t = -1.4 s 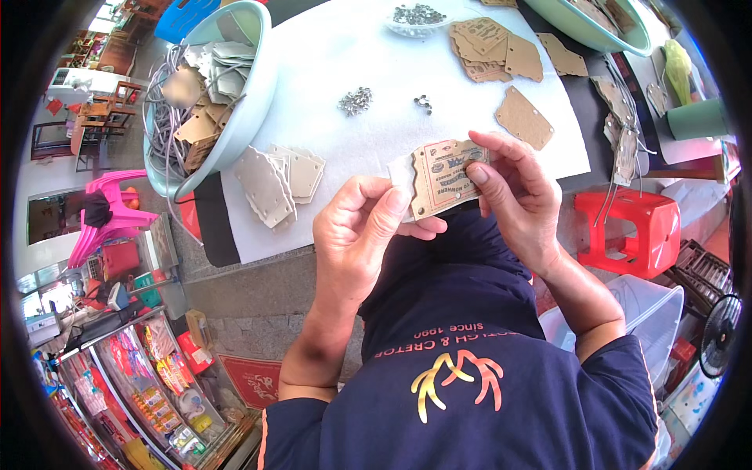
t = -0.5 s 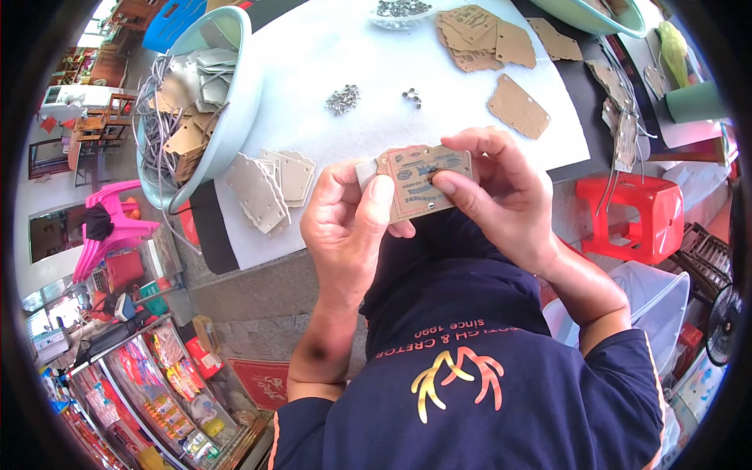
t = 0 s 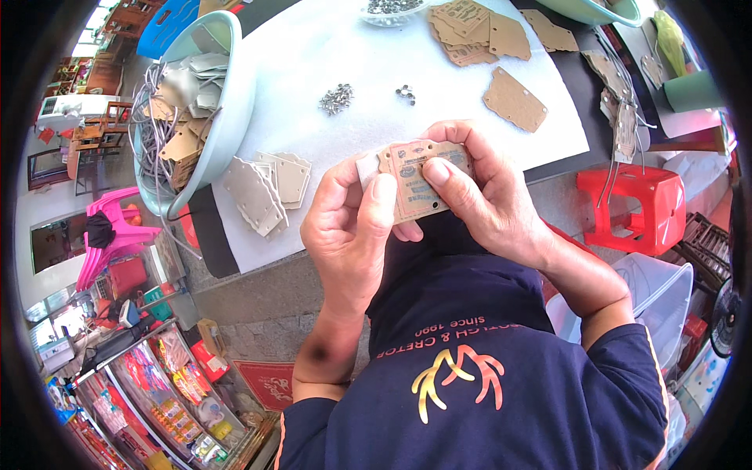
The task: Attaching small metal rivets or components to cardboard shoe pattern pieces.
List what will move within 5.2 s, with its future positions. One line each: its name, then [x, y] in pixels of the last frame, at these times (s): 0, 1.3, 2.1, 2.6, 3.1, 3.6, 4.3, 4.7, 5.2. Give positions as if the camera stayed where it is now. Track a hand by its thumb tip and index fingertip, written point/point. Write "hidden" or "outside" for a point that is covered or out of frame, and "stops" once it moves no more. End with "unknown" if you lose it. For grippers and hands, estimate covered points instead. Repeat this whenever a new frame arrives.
printed brown cardboard tag with white backing: [417, 180] [390, 174] [381, 199] stops
left hand: [383, 180]/[384, 157] [354, 171]/[357, 146] [348, 194]/[353, 180] [355, 193]/[361, 178] stops
right hand: [432, 167]/[421, 148] [403, 165]/[402, 136] [387, 101]/[389, 88] [352, 74]/[353, 70] [359, 73]/[365, 70] [351, 77]/[354, 73] [378, 105]/[384, 100] [374, 89]/[377, 84] [378, 113]/[386, 107]

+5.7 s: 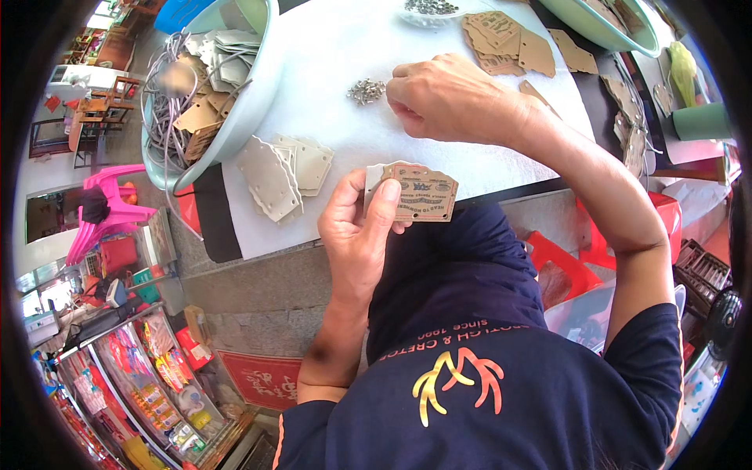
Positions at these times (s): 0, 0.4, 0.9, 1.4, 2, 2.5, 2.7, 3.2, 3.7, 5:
printed brown cardboard tag with white backing: [414, 192] [419, 195] [426, 203] [420, 199] [419, 194] [417, 187] [415, 183] [405, 190] [402, 196] [396, 193]
small metal rivet pin: [395, 148] [394, 161] [407, 171] [416, 170] hidden hidden hidden hidden hidden hidden
left hand: [389, 186]/[392, 172] [401, 187]/[398, 181] [414, 194]/[407, 192] [405, 190]/[398, 189] [409, 190]/[399, 189] [400, 180]/[396, 173] [396, 178]/[393, 167] [384, 182]/[379, 155] [385, 188]/[377, 160] [380, 180]/[375, 155]
right hand: [409, 107]/[417, 103] [409, 157]/[409, 157] [424, 174]/[427, 175] [433, 173]/[421, 173] [430, 177]/[418, 171] [421, 166]/[409, 166] [417, 161]/[407, 162] [413, 161]/[410, 147] [467, 141]/[468, 135] [461, 130]/[465, 120]

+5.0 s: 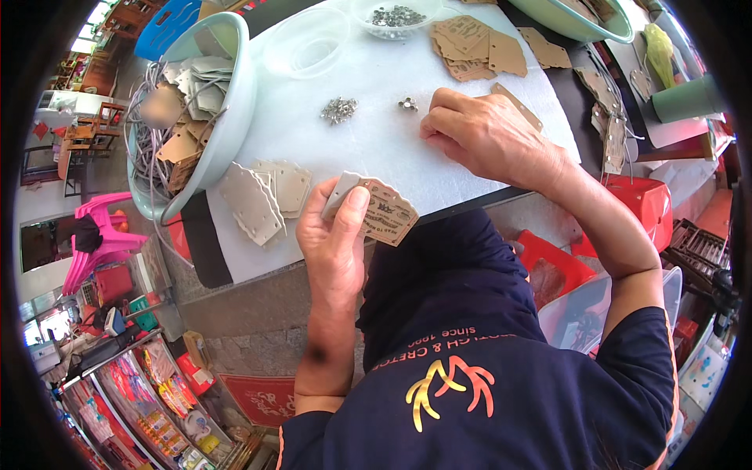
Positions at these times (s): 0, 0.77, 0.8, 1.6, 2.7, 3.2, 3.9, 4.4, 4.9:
printed brown cardboard tag with white backing: [375, 209] [371, 203] [371, 204] [377, 201] [379, 201] [382, 201] [354, 195] [344, 199] [335, 202]
round silver rivet cap: hidden [388, 187] [387, 188] [395, 183] [398, 185] [402, 183] [340, 164] [331, 169] [320, 176]
left hand: [358, 198]/[351, 173] [376, 191]/[369, 179] [376, 191]/[370, 179] [387, 194]/[381, 182] [390, 195]/[378, 190] [397, 198]/[381, 192] [330, 184]/[322, 168] [355, 191]/[355, 175] [347, 196]/[341, 176]
right hand: [435, 140]/[439, 130] [402, 194]/[405, 184] [402, 195]/[405, 185] [405, 190]/[410, 180] [410, 186]/[405, 168] [411, 190]/[411, 174] [397, 198]/[392, 191] [389, 198]/[389, 198] [379, 125]/[386, 123]

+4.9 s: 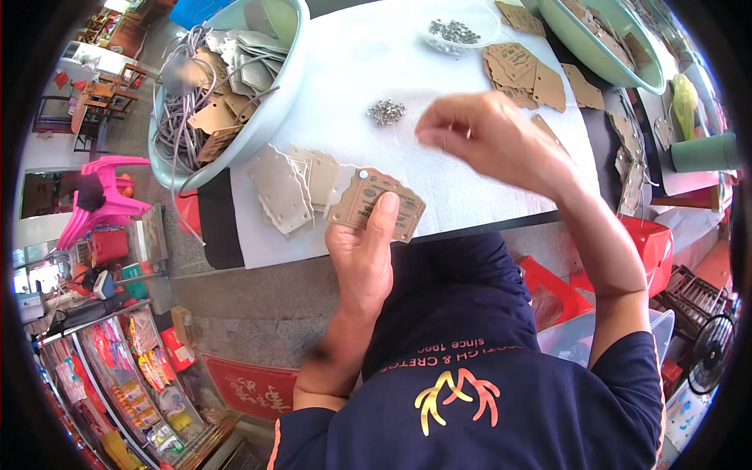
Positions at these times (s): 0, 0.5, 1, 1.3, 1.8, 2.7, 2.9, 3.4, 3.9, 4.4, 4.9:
printed brown cardboard tag with white backing: [375, 202] [378, 200] [378, 201] [379, 200] [379, 199] [383, 199] [382, 201] [380, 200] [381, 201] [377, 208] [361, 250]
round silver rivet cap: [363, 174] [369, 172] [370, 171] [370, 171] [370, 170] [375, 170] [375, 170] [372, 168] [374, 171] [367, 179] [353, 230]
small metal rivet pin: hidden hidden hidden hidden hidden hidden hidden [406, 171] [414, 161] [422, 150] [429, 139]
left hand: [388, 199]/[383, 178] [392, 199]/[387, 175] [393, 198]/[389, 174] [394, 197]/[391, 176] [394, 200]/[388, 173] [398, 196]/[396, 176] [397, 196]/[394, 175] [394, 194]/[392, 170] [396, 198]/[389, 166] [390, 209]/[385, 176] [373, 253]/[376, 228]
right hand: [429, 135]/[433, 134] [411, 99]/[418, 93] [416, 91]/[423, 86] [408, 96]/[415, 91] [412, 93]/[424, 92] [421, 87]/[429, 84] [431, 116]/[436, 109] [424, 172]/[418, 164] [422, 163]/[407, 141] [426, 145]/[418, 141] [452, 119]/[450, 114]

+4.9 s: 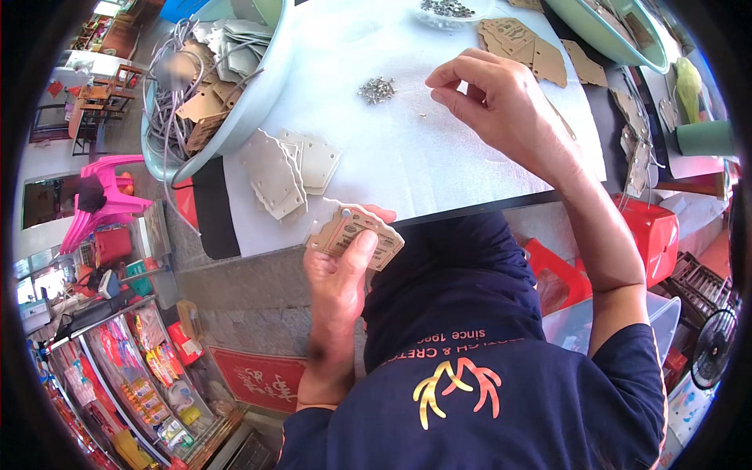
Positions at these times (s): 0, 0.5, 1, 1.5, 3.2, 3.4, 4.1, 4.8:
printed brown cardboard tag with white backing: [355, 233] [362, 224] [365, 193] [377, 188] [375, 177] stops
round silver rivet cap: [345, 213] [355, 200] [355, 161] [381, 156] [375, 151] [373, 152] [365, 143] [369, 141]
small metal rivet pin: [423, 115] [413, 129] [403, 144] [411, 165] hidden hidden hidden hidden
left hand: [368, 236]/[370, 209] [377, 225]/[377, 198] [379, 191]/[377, 163] [399, 190]/[396, 161] [395, 180]/[394, 154] [394, 179]/[395, 155] [375, 168]/[386, 154] [380, 169]/[384, 150]
right hand: [446, 94]/[444, 89] [430, 110]/[437, 105] [414, 141]/[415, 139] [420, 171]/[414, 175] [422, 173]/[408, 171] [419, 174]/[404, 166] [421, 155]/[410, 170] [416, 156]/[410, 164]

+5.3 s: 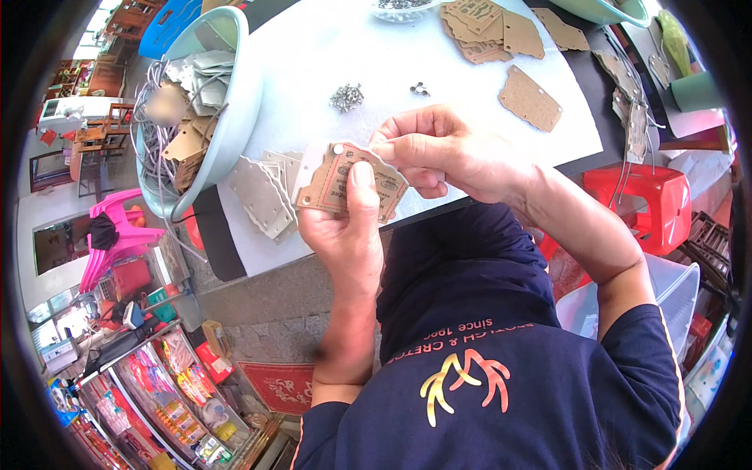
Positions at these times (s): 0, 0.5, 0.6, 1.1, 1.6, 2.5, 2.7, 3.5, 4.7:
printed brown cardboard tag with white backing: [350, 181] [352, 177] [351, 176] [346, 182] [336, 188] [336, 182] [335, 182] [337, 184] [342, 174]
round silver rivet cap: [338, 148] [340, 145] [340, 146] [332, 154] [323, 170] [328, 161] [328, 161] [323, 161] [336, 146]
round silver rivet cap: hidden hidden hidden hidden hidden hidden [423, 87] [439, 79] [383, 159]
left hand: [351, 169]/[352, 157] [359, 161]/[362, 149] [358, 163]/[361, 148] [361, 180]/[349, 151] [351, 187]/[345, 163] [356, 177]/[354, 154] [356, 177]/[353, 158] [353, 178]/[353, 158] [360, 171]/[357, 145]
right hand: [383, 152]/[380, 167] [389, 161]/[377, 168] [386, 160]/[377, 168] [384, 163]/[383, 142] [483, 55]/[485, 58] [432, 82]/[430, 77] [437, 78]/[435, 71] [457, 59]/[458, 51] [395, 167]/[401, 158]

